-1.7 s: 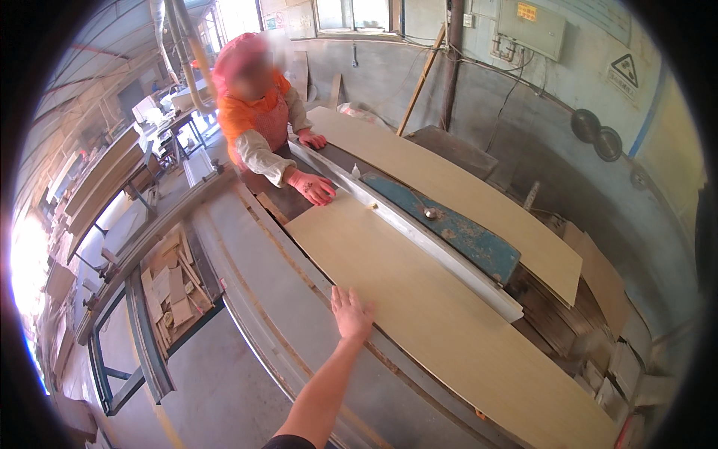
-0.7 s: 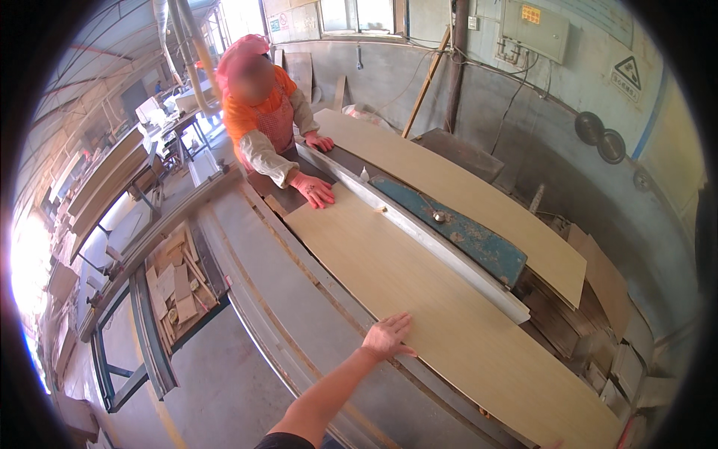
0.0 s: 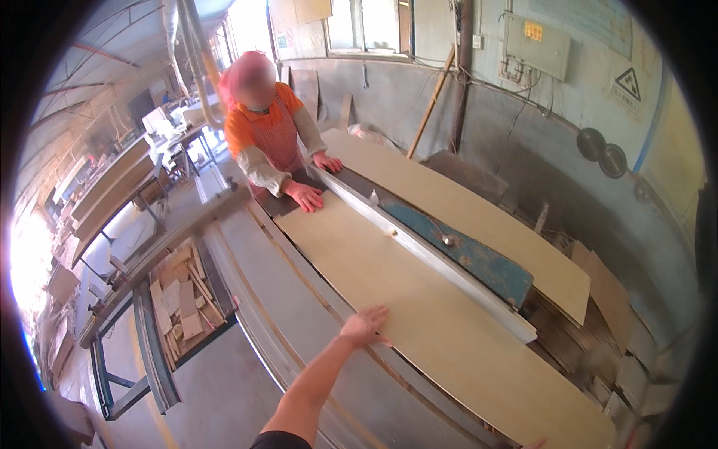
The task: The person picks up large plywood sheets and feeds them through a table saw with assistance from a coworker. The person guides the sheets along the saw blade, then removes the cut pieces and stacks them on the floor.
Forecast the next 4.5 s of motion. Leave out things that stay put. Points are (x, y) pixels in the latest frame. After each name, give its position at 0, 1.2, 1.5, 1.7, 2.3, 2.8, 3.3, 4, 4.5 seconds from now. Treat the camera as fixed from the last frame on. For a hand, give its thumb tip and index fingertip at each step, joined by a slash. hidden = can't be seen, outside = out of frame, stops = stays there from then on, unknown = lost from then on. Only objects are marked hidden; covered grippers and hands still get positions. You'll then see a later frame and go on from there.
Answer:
long light plywood sheet: (421, 309) (404, 298) (401, 293) (396, 290) (379, 273) (385, 282) (374, 268) (381, 275) (373, 266)
left hand: (389, 342)/(388, 314) (405, 356)/(406, 338) (402, 351)/(401, 335) (393, 347)/(395, 329) (420, 369)/(422, 350) (410, 364)/(414, 346) (433, 386)/(439, 369) (409, 362)/(412, 347) (389, 345)/(394, 329)
right hand: (536, 425)/(532, 419) (532, 429)/(525, 420) (540, 433)/(532, 428) (533, 431)/(526, 426) (507, 414)/(501, 409) (521, 430)/(514, 428) (501, 415)/(497, 411) (514, 423)/(505, 420) (507, 412)/(502, 410)

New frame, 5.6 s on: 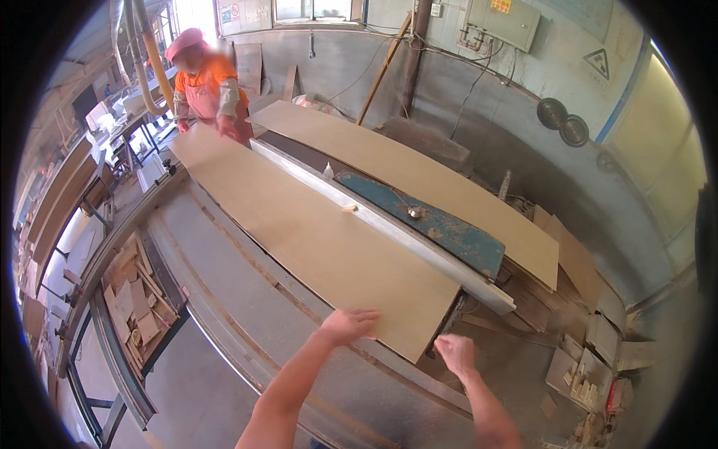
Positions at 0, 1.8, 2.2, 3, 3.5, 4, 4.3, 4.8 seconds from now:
long light plywood sheet: (314, 230) (245, 210) (231, 207) (210, 188) (193, 162) (126, 127) stops
left hand: (373, 336)/(373, 320) (255, 325)/(247, 338) (255, 326)/(244, 338) (258, 329)/(247, 340) (257, 333)/(249, 344) (251, 327)/(249, 339) (195, 355)/(197, 363) (131, 371)/(151, 356)
right hand: (438, 342)/(439, 340) (380, 264)/(353, 271) (360, 246)/(334, 251) (326, 219)/(300, 224) (293, 198)/(275, 202) (252, 136)/(251, 139) (190, 282)/(188, 283) (150, 383)/(154, 370)

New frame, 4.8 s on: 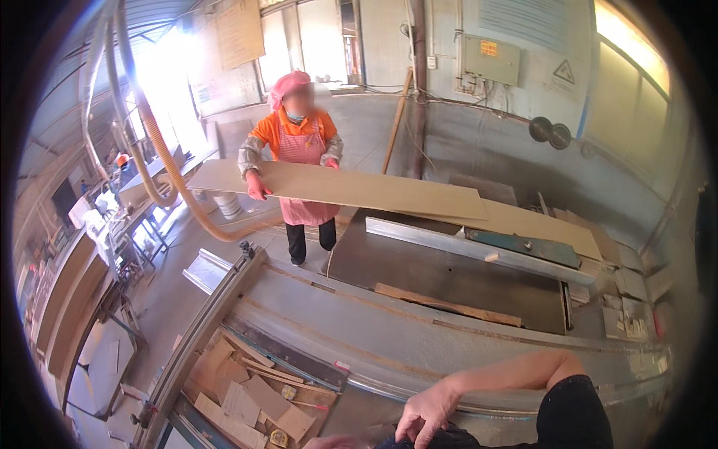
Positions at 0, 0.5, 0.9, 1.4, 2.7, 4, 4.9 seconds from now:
saw sliding table with outrigger frame: (359, 331) (359, 331) (359, 331) (362, 335) (384, 341) (484, 391) (485, 444)
left hand: outside/(358, 439) outside/(333, 448) outside outside outside outside unknown
right hand: (424, 446)/(399, 441) (422, 438)/(424, 433) (402, 447)/(365, 444) (450, 425)/(440, 414) (466, 427)/(472, 420) (502, 429)/(505, 423) outside

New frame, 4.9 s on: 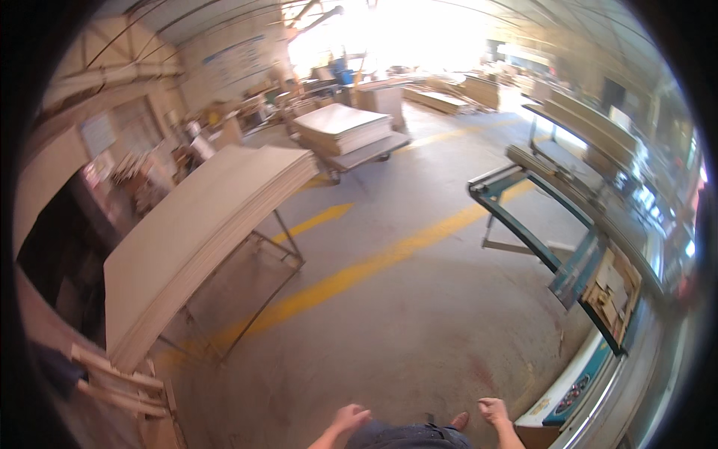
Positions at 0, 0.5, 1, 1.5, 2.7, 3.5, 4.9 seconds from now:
left hand: (371, 412)/(364, 411) (277, 434)/(281, 440) (257, 435)/(264, 442) (85, 329)/(82, 326) (56, 343)/(60, 338) unknown
right hand: (481, 403)/(480, 400) (408, 389)/(408, 388) (303, 357)/(309, 359) (199, 352)/(203, 352) (246, 414)/(248, 416) (179, 427)/(181, 425) outside

